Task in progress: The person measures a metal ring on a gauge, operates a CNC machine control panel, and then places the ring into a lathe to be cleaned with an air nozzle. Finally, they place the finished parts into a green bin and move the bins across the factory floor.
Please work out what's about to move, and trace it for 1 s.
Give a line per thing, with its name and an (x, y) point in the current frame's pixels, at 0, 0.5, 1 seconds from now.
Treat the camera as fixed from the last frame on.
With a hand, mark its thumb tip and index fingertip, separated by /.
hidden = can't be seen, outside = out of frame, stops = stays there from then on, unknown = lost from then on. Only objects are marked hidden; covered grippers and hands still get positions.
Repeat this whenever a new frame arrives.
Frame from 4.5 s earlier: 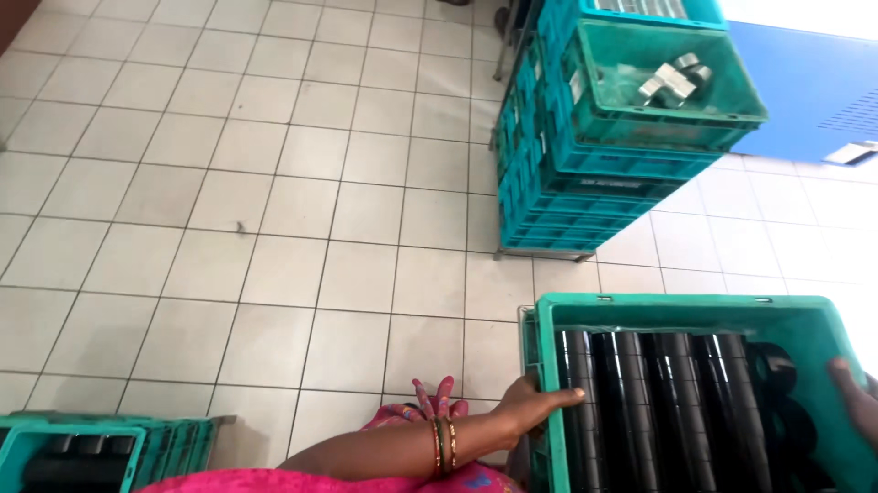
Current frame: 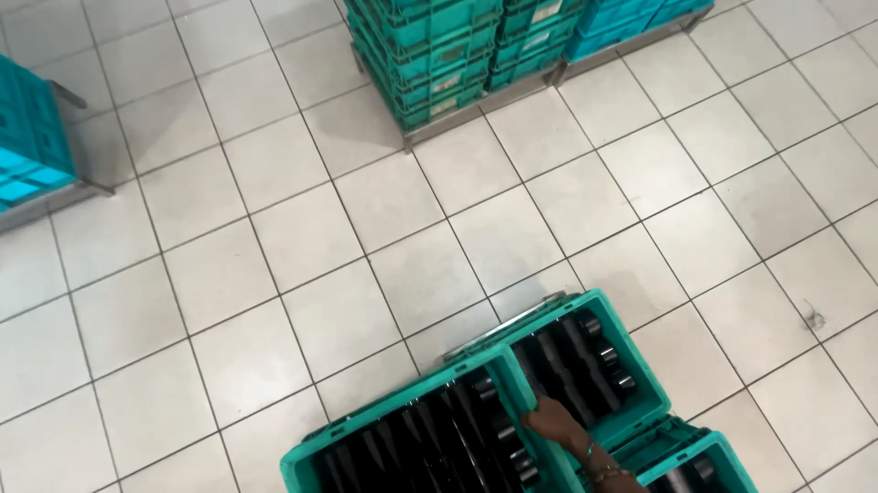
green bin filled with dark metal rings: (423, 445) (498, 421) (565, 392)
right hand: (525, 419)/(534, 410) (579, 390)/(582, 383) (633, 343)/(641, 331)

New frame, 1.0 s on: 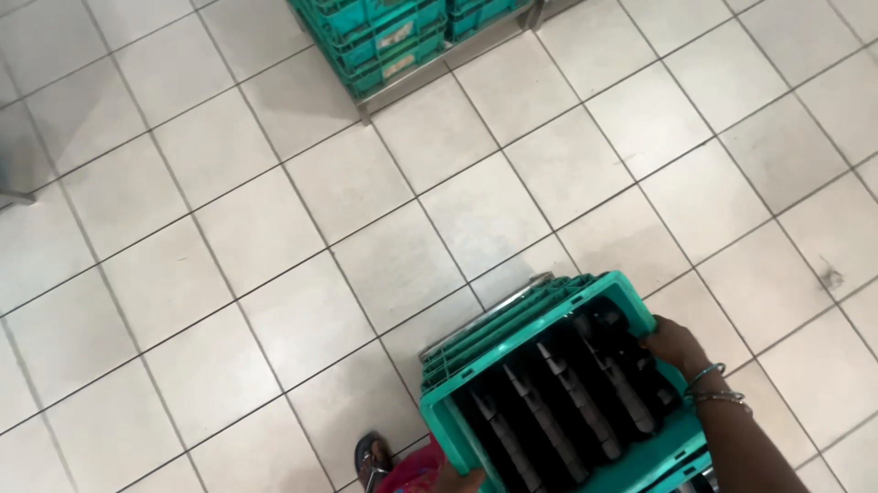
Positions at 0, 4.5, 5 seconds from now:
green bin filled with dark metal rings: (562, 397) (592, 471) (592, 471)

